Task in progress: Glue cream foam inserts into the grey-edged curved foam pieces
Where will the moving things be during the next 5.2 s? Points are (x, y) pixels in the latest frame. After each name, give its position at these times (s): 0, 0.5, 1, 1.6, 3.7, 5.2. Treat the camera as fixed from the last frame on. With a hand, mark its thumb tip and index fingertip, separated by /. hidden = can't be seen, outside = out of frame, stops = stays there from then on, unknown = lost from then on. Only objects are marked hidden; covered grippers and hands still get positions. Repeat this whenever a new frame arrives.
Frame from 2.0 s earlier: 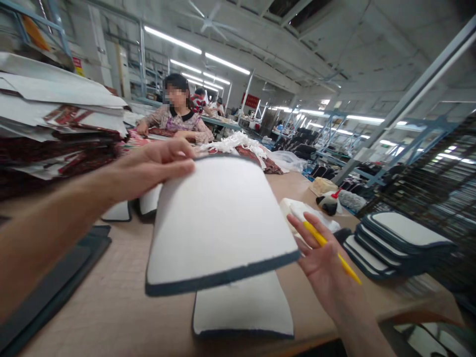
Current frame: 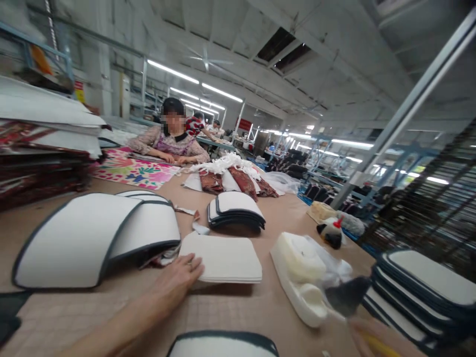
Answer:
yellow-handled glue brush: (378, 345) (218, 220) (225, 225) (261, 225) (225, 223) (263, 255)
left hand: (187, 274)/(206, 269) (197, 286)/(208, 273) (196, 286)/(209, 274) (205, 257)/(210, 254) unknown
right hand: (353, 327)/(361, 321) (208, 217)/(211, 224) (218, 225)/(220, 229) (250, 224)/(253, 229) (220, 224)/(222, 227) (254, 261)/(251, 251)

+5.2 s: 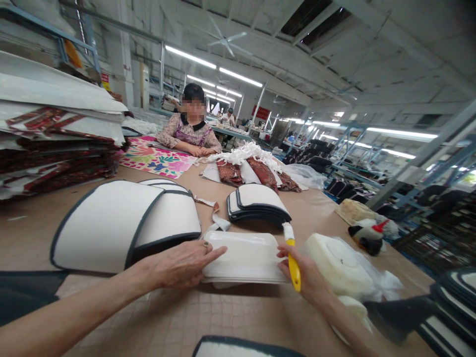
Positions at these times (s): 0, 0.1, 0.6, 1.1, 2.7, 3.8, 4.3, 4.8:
yellow-handled glue brush: (292, 258) (293, 258) (297, 255) (401, 246) outside outside outside outside
flat cream foam insert: (244, 255) (244, 255) (249, 245) (279, 211) outside outside outside outside
left hand: (197, 272)/(225, 250) (197, 269)/(224, 245) (205, 242)/(209, 243) (207, 195)/(194, 191) outside outside unknown
right hand: (282, 264)/(278, 252) (281, 265)/(279, 253) (290, 266)/(283, 245) (342, 240)/(356, 212) outside outside outside outside

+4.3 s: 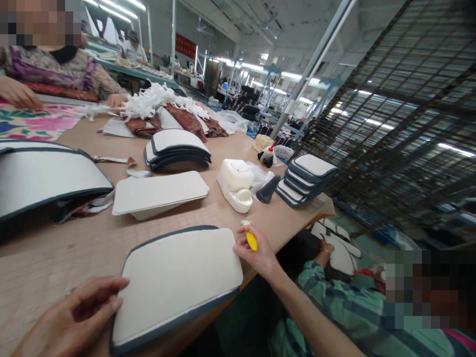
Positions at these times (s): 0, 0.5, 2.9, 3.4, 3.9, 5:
yellow-handled glue brush: (251, 238) (245, 243) hidden (240, 268) (214, 267) (202, 268)
flat cream foam insert: (178, 281) (193, 271) (149, 289) stops

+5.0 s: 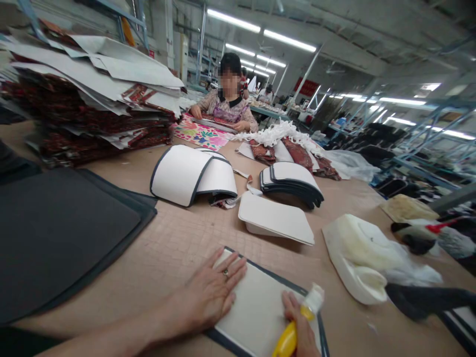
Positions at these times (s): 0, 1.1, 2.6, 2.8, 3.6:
yellow-handled glue brush: (297, 323) outside hidden (345, 254) (384, 324)
grey-edged curved foam piece: (178, 174) (178, 174) (176, 172) (193, 160) (272, 283)
left hand: (234, 286)/(247, 263) (247, 293)/(265, 280) (172, 158)/(162, 153) (176, 141)/(181, 146) (270, 253)/(280, 251)
right hand: (288, 319)/(286, 290) (341, 352)/(336, 343) unknown

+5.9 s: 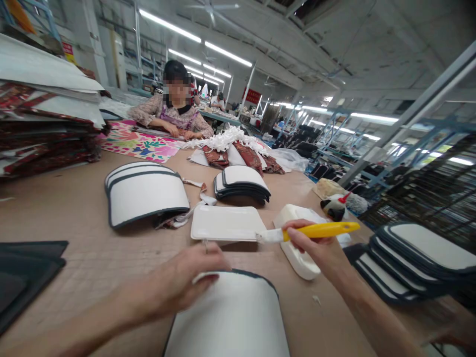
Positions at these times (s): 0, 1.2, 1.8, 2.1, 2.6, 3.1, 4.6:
yellow-handled glue brush: (309, 232) (332, 322) outside outside (347, 281) (262, 229) (364, 267)
flat cream foam insert: (228, 223) (228, 223) (228, 223) (228, 223) (228, 223) (229, 224) (266, 278)
left hand: (214, 274)/(229, 271) outside/(228, 335) (183, 348)/(223, 296) (173, 353)/(223, 301) (207, 250)/(220, 230) (199, 241)/(215, 216) (197, 261)/(199, 210)
right hand: (286, 231)/(282, 231) (302, 320)/(299, 319) outside outside (317, 268)/(303, 248) (256, 242)/(249, 224) (323, 260)/(325, 227)

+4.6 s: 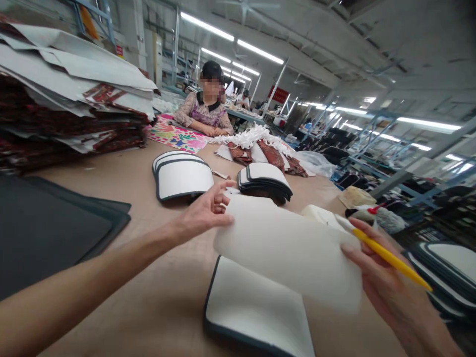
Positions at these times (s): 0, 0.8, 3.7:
yellow-handled glue brush: (383, 253) (351, 283) (375, 354)
flat cream foam insert: (289, 248) (285, 315) (298, 316)
left hand: (238, 220)/(237, 187) (215, 294)/(227, 277) outside
right hand: (344, 242)/(349, 219) (320, 278)/(330, 257) (342, 338)/(349, 309)

